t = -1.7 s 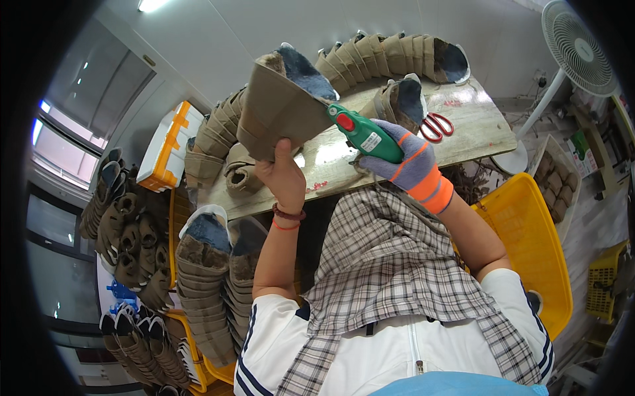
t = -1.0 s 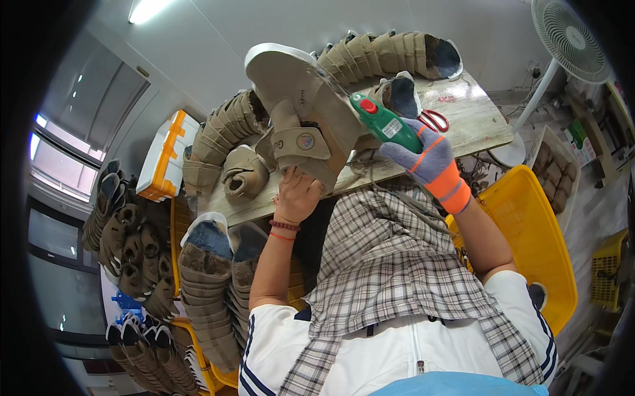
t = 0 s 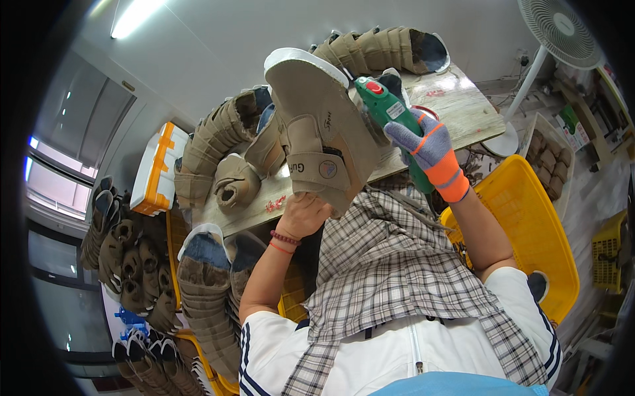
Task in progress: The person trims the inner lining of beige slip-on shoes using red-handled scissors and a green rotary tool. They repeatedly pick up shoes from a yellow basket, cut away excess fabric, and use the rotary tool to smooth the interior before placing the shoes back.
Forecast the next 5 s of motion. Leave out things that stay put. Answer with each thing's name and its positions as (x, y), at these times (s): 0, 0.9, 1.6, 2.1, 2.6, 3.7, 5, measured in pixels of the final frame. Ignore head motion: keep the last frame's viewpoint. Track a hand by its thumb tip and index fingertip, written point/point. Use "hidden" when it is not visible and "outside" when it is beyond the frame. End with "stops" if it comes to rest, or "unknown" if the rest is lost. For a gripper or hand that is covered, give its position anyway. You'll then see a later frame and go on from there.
green rotary tool: (392, 114) (436, 137) (404, 118) (414, 129) (412, 127) (397, 109) (407, 109)
beige fur-lined shoe upper: (319, 129) (279, 122) stops
beige fur-lined shoe upper: (389, 87) (369, 108) (284, 96) (320, 103) (338, 98) (317, 66) (337, 83)
left hand: (324, 206)/(323, 207) (349, 124)/(348, 119) (220, 115)/(227, 102) (255, 108)/(267, 97) (273, 105)/(284, 92) (330, 134)/(331, 123) (346, 162)/(346, 155)
right hand: (387, 129)/(392, 119) (431, 149)/(437, 142) (406, 141)/(420, 104) (417, 152)/(430, 115) (413, 148)/(426, 110) (389, 133)/(403, 94) (399, 128)/(406, 111)

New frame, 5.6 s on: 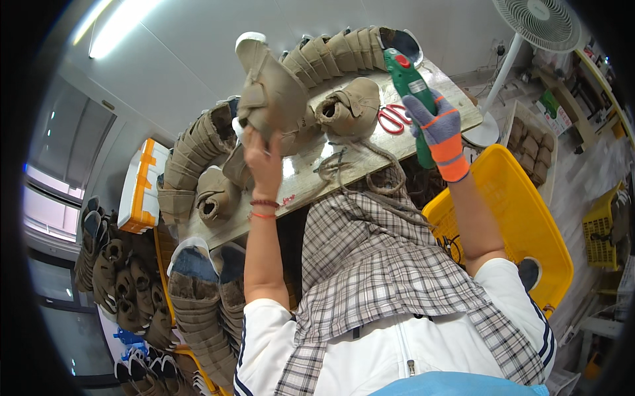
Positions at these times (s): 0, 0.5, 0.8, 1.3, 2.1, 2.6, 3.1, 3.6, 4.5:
green rotary tool: (413, 89) (431, 116) (433, 114) (403, 136) (396, 142) (367, 141) (362, 138) (374, 141) (374, 118)
beige fur-lined shoe upper: (270, 91) (355, 105) stops
beige fur-lined shoe upper: (349, 111) (356, 109) (337, 80) (310, 117) (325, 120) (305, 107) (280, 107) (291, 108) (303, 99)
left hand: (278, 135)/(265, 129) (347, 130)/(335, 123) (308, 85)/(309, 85) (256, 114)/(267, 106) (271, 116)/(284, 107) (278, 131)/(282, 114) (305, 151)/(303, 146) (307, 152)/(307, 150) (336, 166)/(337, 152)
right hand: (406, 99)/(409, 96) (426, 126)/(430, 124) (423, 131)/(436, 115) (408, 154)/(417, 122) (400, 160)/(407, 125) (367, 160)/(379, 121) (361, 161)/(374, 123) (373, 162)/(384, 125) (366, 139)/(374, 116)

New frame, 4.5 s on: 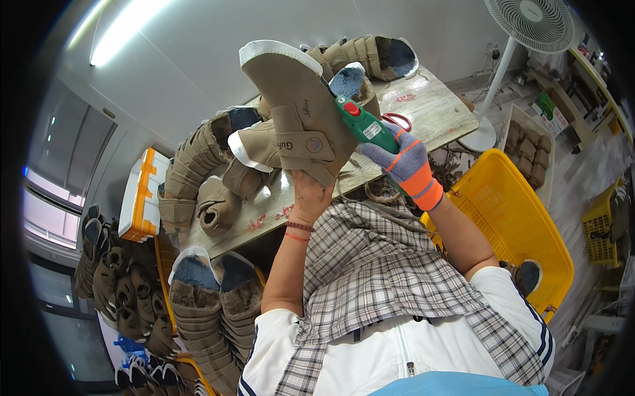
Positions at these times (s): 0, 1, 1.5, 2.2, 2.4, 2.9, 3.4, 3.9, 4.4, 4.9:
green rotary tool: (369, 128) (415, 107) (417, 118) stops
red-handled scissors: (395, 122) (395, 122) (384, 137) (330, 181) (314, 254) (396, 188) (403, 195) (350, 215) (335, 244) (343, 213)
beige fur-lined shoe upper: (301, 111) (288, 209) (306, 234) (223, 245) (224, 248) (245, 237) (299, 234) (332, 249) (330, 264) (340, 239)
bunch of trimmed fabric strips: (372, 186) (372, 186) (372, 186) (359, 202) (358, 200) (398, 191) (418, 206) hidden hidden hidden
left hand: (333, 175)/(335, 162) (272, 254)/(267, 239) (273, 250)/(282, 239) (199, 300)/(203, 300) (200, 298)/(203, 299) (211, 283)/(215, 285) (251, 265)/(257, 272) (282, 268)/(297, 268) (290, 288)/(301, 285) (296, 257)/(312, 254)
right hand: (362, 148)/(369, 126) (413, 115)/(421, 104) (401, 138)/(404, 125) (363, 183)/(372, 176) (342, 251)/(346, 240) (418, 193)/(426, 191) (427, 192)/(438, 193) (381, 221)/(382, 205) (356, 249)/(351, 239) (378, 220)/(374, 205)

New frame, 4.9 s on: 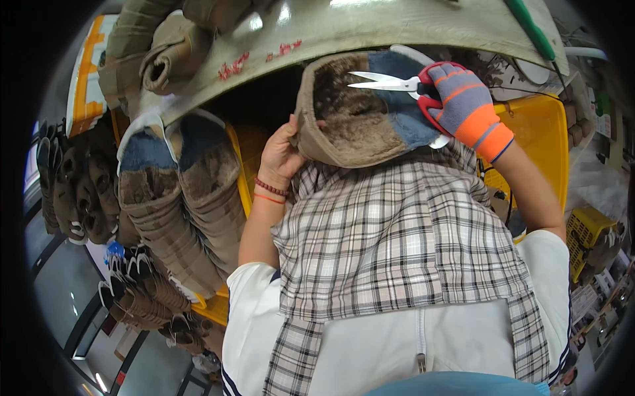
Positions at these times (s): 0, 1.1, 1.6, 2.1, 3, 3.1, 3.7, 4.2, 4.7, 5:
red-handled scissors: (419, 87) (449, 62) (432, 57) (335, 40) (296, 51) (297, 52) (274, 63) (299, 56) (364, 10) (458, 21)
beige fur-lined shoe upper: (367, 111) (352, 108) stops
beige fur-lined shoe upper: (175, 54) (161, 72) (160, 82) (175, 62) (170, 80) (173, 81) (173, 87) (175, 88) (181, 85) (259, 77)
left hand: (286, 120)/(310, 117) (144, 112)/(142, 99) (150, 154)/(146, 139) (205, 128)/(192, 115) (190, 146)/(185, 131) (186, 148)/(182, 133) (195, 144)/(188, 130) (173, 147)/(167, 134) (115, 200)/(115, 178) (160, 162)/(166, 153)
right hand: (425, 100)/(428, 79) (453, 76)/(456, 57) (421, 69)/(426, 47) (329, 81)/(351, 35) (289, 94)/(334, 52) (291, 99)/(332, 55) (263, 107)/(317, 64) (282, 97)/(324, 64) (341, 37)/(343, 29) (417, 50)/(428, 38)

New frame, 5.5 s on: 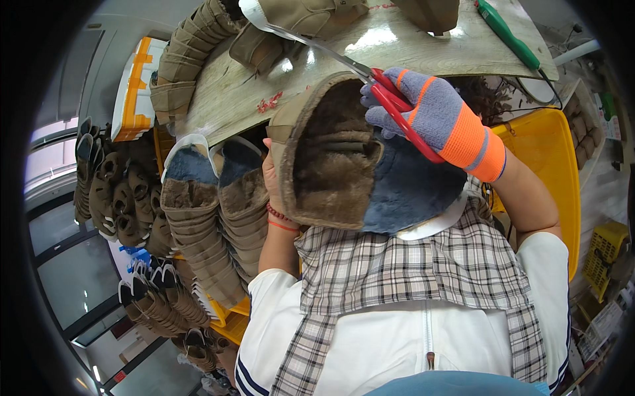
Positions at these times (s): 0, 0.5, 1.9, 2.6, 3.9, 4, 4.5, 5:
red-handled scissors: (373, 79) (292, 73) (314, 87) (395, 159) (386, 143) (386, 143) (385, 136) (390, 93)
beige fur-lined shoe upper: (362, 163) (349, 159) (367, 175) (357, 158) (359, 158) (360, 158) (364, 152) (362, 148)
left hand: (264, 141)/(293, 123) (262, 150)/(280, 130) (300, 188)/(302, 178) (287, 181)/(296, 165) (293, 184)/(300, 173) (293, 184)/(301, 170) (295, 180)/(305, 163) (287, 179)/(296, 160)
right hand: (376, 115)/(375, 90) (294, 100)/(317, 84) (317, 123)/(322, 86) (416, 172)/(409, 136) (410, 135)/(398, 120) (409, 136)/(398, 119) (404, 130)/(393, 112) (399, 108)/(394, 85)

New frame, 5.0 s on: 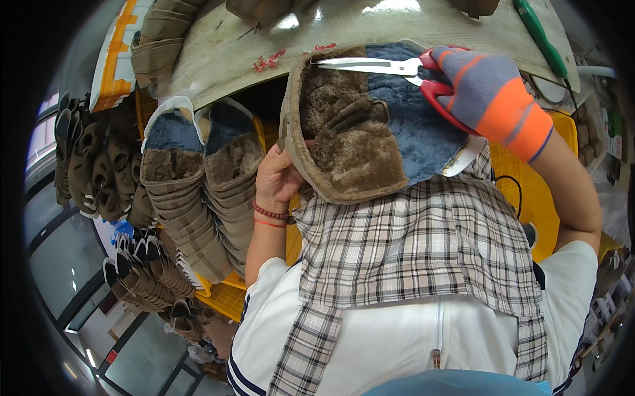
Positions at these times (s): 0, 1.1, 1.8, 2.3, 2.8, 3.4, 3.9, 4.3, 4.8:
red-handled scissors: (421, 69) (446, 83) (461, 100) (503, 58) (507, 53) (484, 25) (439, 14) (420, 28) (424, 2)
beige fur-lined shoe upper: hidden outside outside (414, 46) (403, 55) (392, 29) (383, 49) (370, 56) (369, 56)
beige fur-lined shoe upper: hidden (472, 121) (468, 114) (454, 140) stops
beige fur-lined shoe upper: (372, 122) (401, 117) (410, 110) hidden hidden (386, 133) stops
left hand: (286, 152)/(297, 130) (341, 97)/(359, 88) outside (370, 106)/(379, 89) (308, 52)/(309, 49) (312, 64)/(325, 55) (319, 102)/(332, 92) (318, 110)/(328, 97) (320, 117)/(330, 99)
right hand: (428, 88)/(426, 61) (409, 100)/(415, 76) (449, 108)/(443, 99) (495, 75)/(485, 64) (486, 75)/(487, 56) (486, 50)/(476, 26) (453, 24)/(449, 3) (443, 28)/(429, 3) (433, 10)/outside

